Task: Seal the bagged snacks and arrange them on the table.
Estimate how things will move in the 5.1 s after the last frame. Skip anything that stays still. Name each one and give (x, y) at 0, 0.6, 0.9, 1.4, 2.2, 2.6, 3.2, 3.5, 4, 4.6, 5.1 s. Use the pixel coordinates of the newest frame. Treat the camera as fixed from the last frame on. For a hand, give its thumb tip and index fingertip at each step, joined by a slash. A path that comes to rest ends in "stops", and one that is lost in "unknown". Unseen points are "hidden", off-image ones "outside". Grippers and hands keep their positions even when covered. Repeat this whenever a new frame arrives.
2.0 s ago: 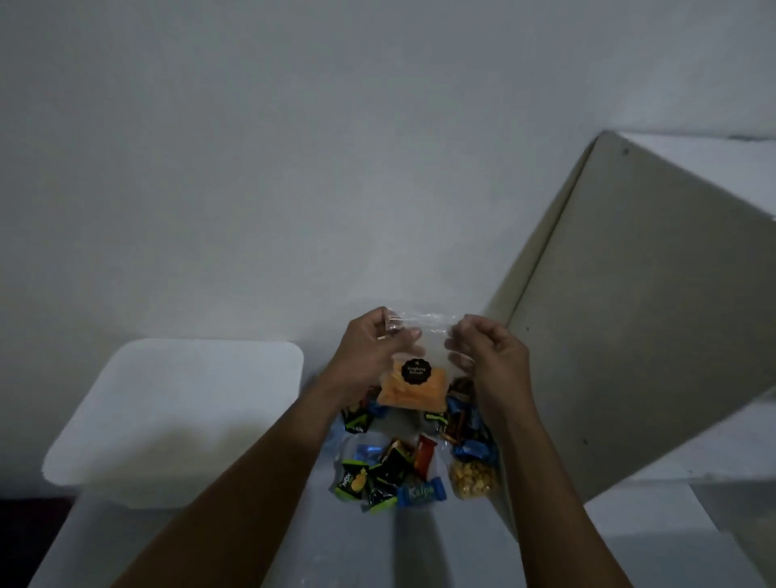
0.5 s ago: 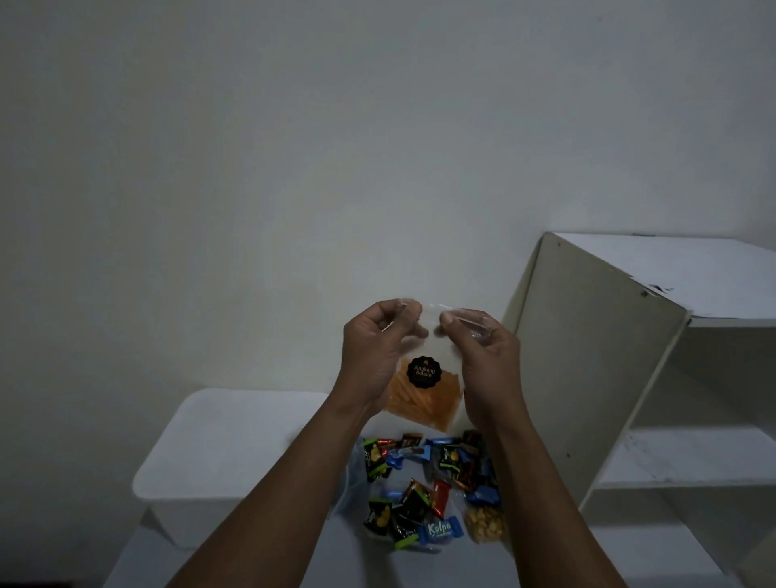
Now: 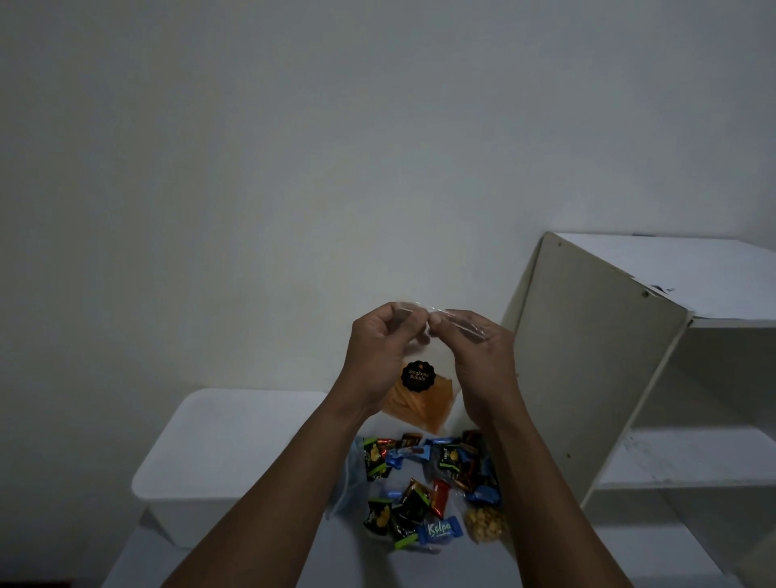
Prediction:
clear zip bag of orange snacks: (420, 376) (421, 367) (417, 363) (411, 392) (408, 397) (416, 389) (404, 382) (400, 384) (411, 380) (414, 438) outside
left hand: (421, 312)/(429, 320) (418, 307)/(425, 311) (396, 300)/(412, 307) (388, 321)/(369, 323) (412, 362)/(412, 352) (414, 368)/(417, 356) (404, 371)/(402, 345) (406, 374)/(400, 338) (403, 349)/(390, 329) (397, 440)/(393, 431) outside
right hand: (435, 317)/(431, 316) (435, 311)/(432, 309) (456, 303)/(447, 311) (441, 339)/(433, 338) (424, 347)/(419, 361) (426, 353)/(417, 359) (416, 374)/(409, 362) (420, 371)/(414, 358) (424, 397)/(428, 380) (424, 455)/(440, 432) outside

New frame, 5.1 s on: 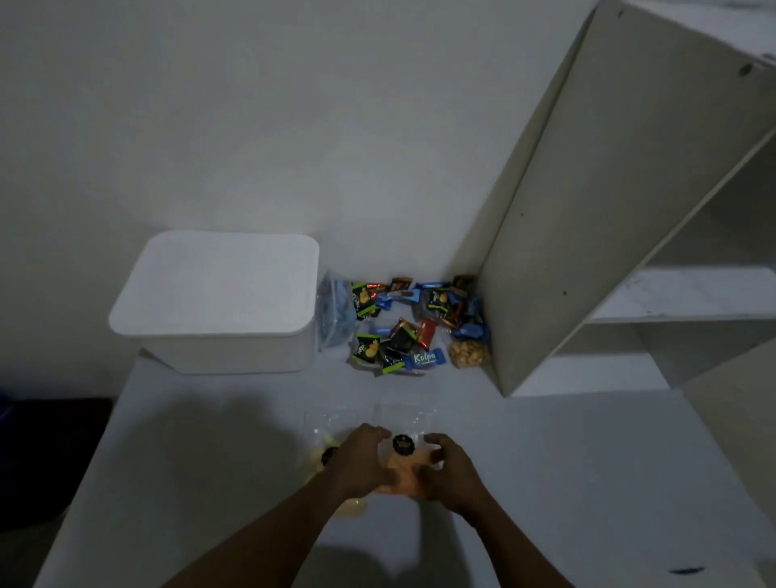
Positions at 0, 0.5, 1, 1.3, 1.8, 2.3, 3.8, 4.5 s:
clear zip bag of orange snacks: (404, 452) (398, 476) (395, 476) (394, 444) (394, 444) (394, 444) (394, 444) hidden
clear zip bag of dark cookies: hidden hidden hidden hidden (435, 307) (430, 307) (430, 255) (450, 225)
left hand: (400, 480)/(388, 432) (390, 499)/(388, 457) (394, 480)/(390, 449) (428, 389)/(423, 370) (423, 302)/(426, 308) (422, 311)/(423, 302) (427, 253)/(413, 251) (456, 146)/(455, 147)
right hand: (418, 470)/(421, 439) (419, 500)/(412, 472) (416, 468)/(419, 438) (438, 388)/(443, 370) (443, 313)/(436, 318) (426, 311)/(422, 314) (451, 250)/(479, 229) (520, 141)/(500, 146)

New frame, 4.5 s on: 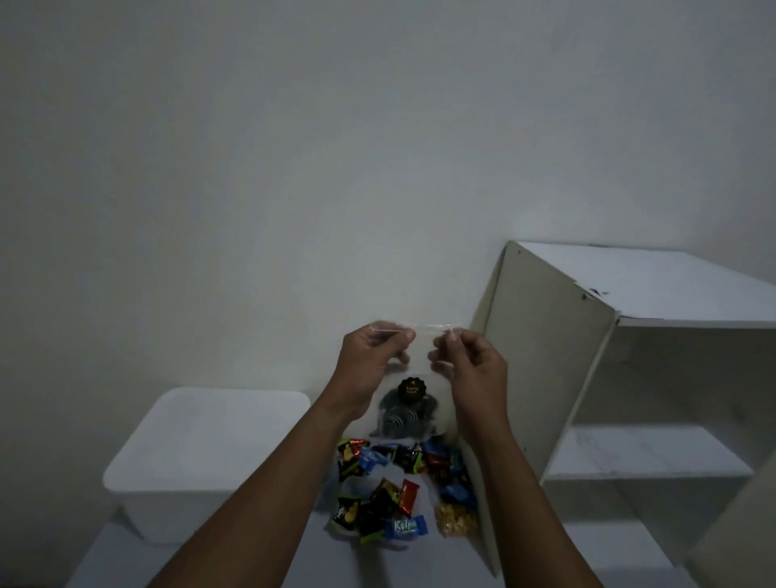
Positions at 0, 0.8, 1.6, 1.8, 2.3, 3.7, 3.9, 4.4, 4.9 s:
clear zip bag of dark cookies: (410, 390) (558, 453) (566, 439) (560, 440) (578, 442) (537, 435) (535, 458) (508, 502) (531, 515)
left hand: (411, 336)/(411, 336) (552, 371)/(556, 372) (534, 339)/(545, 346) (519, 333)/(538, 353) (560, 342)/(566, 351) (497, 327)/(519, 346) (495, 349)/(460, 362) (511, 423)/(503, 411) (532, 465)/(519, 444)
right hand: (453, 334)/(441, 337) (582, 370)/(570, 372) (593, 347)/(582, 344) (585, 354)/(578, 350) (588, 353)/(583, 352) (584, 355)/(571, 358) (562, 381)/(556, 370) (546, 455)/(538, 448) (537, 434)/(525, 458)

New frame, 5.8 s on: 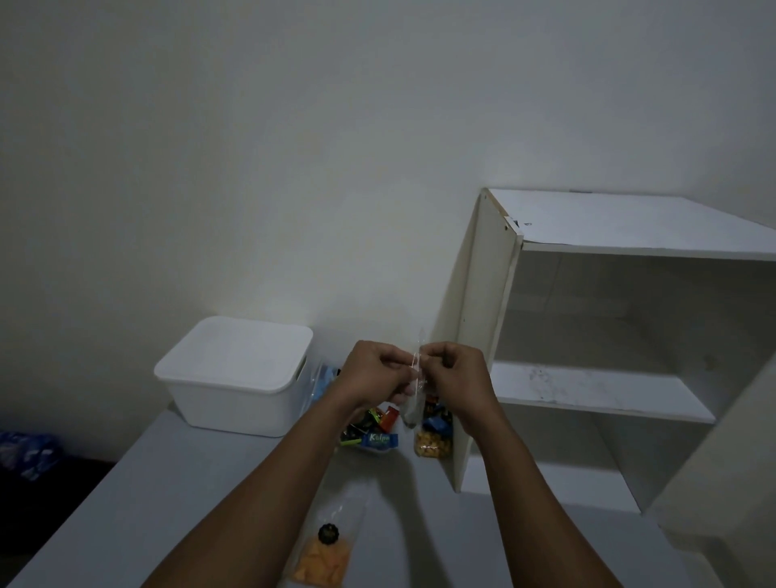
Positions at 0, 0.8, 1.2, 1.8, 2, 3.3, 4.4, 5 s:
clear zip bag of dark cookies: (415, 390) (414, 378) (414, 387) (417, 388) (423, 399) (391, 555) (382, 555) (382, 555)
left hand: (411, 373)/(413, 365) (417, 365)/(415, 348) (415, 356)/(420, 355) (417, 353)/(421, 357) (409, 348)/(420, 352) (379, 577)/(367, 560) (425, 412)/(426, 404) (423, 404)/(419, 402)
right hand: (426, 357)/(417, 356) (434, 378)/(422, 362) (430, 362)/(420, 368) (432, 352)/(423, 362) (436, 349)/(426, 362) outside/(415, 554) (433, 441)/(425, 444) (421, 435)/(435, 430)

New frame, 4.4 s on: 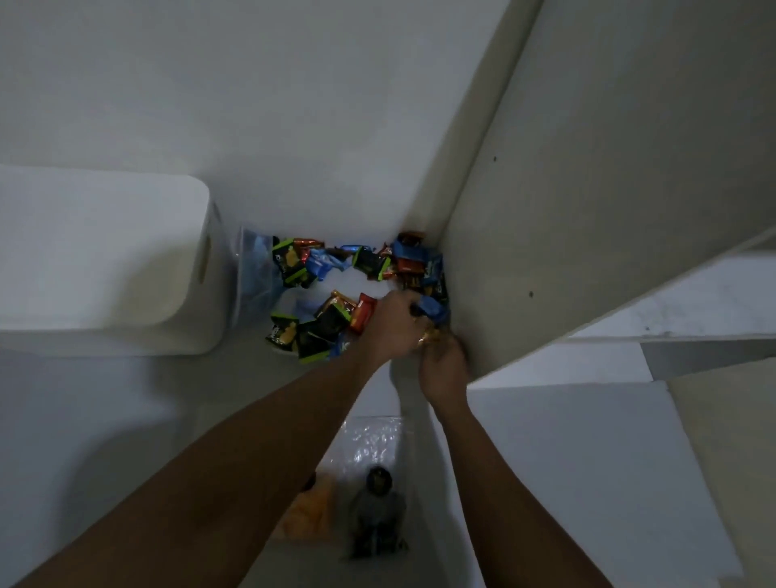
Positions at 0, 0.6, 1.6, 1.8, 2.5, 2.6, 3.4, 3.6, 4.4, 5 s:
clear zip bag of golden puffed snacks: (428, 333) (407, 322) (438, 311) (471, 320) (681, 427) (736, 451) outside outside outside outside
left hand: (421, 315)/(420, 298) (411, 290)/(404, 283) (404, 284)/(411, 268) (439, 299)/(411, 290) unknown
right hand: (432, 348)/(421, 354) (411, 332)/(427, 318) (485, 281)/(479, 267) (546, 287)/(538, 260) unknown

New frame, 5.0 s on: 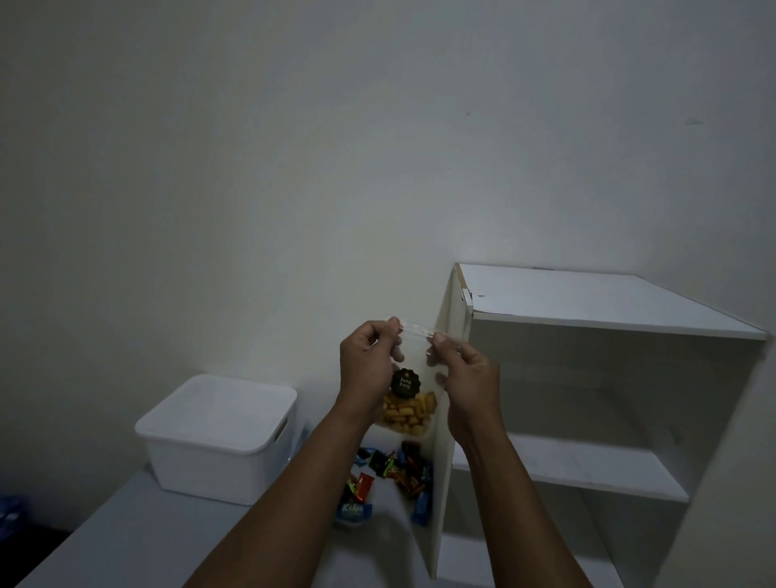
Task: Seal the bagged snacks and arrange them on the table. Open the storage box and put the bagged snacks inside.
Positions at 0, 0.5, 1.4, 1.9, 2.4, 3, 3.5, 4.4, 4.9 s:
clear zip bag of golden puffed snacks: (407, 387) (414, 401) (400, 398) (405, 394) (408, 390) (413, 407) outside outside hidden
left hand: (392, 319)/(403, 339) (412, 341)/(410, 356) (407, 372)/(410, 373) (411, 379)/(406, 365) (404, 376)/(400, 352) (387, 374)/(377, 369) outside outside (255, 463)/(211, 442)
right hand: (436, 336)/(428, 336) (426, 367)/(415, 356) (419, 367)/(412, 377) (419, 381)/(416, 371) (414, 390)/(411, 376) (417, 432)/(429, 409) outside outside (278, 459)/(280, 443)

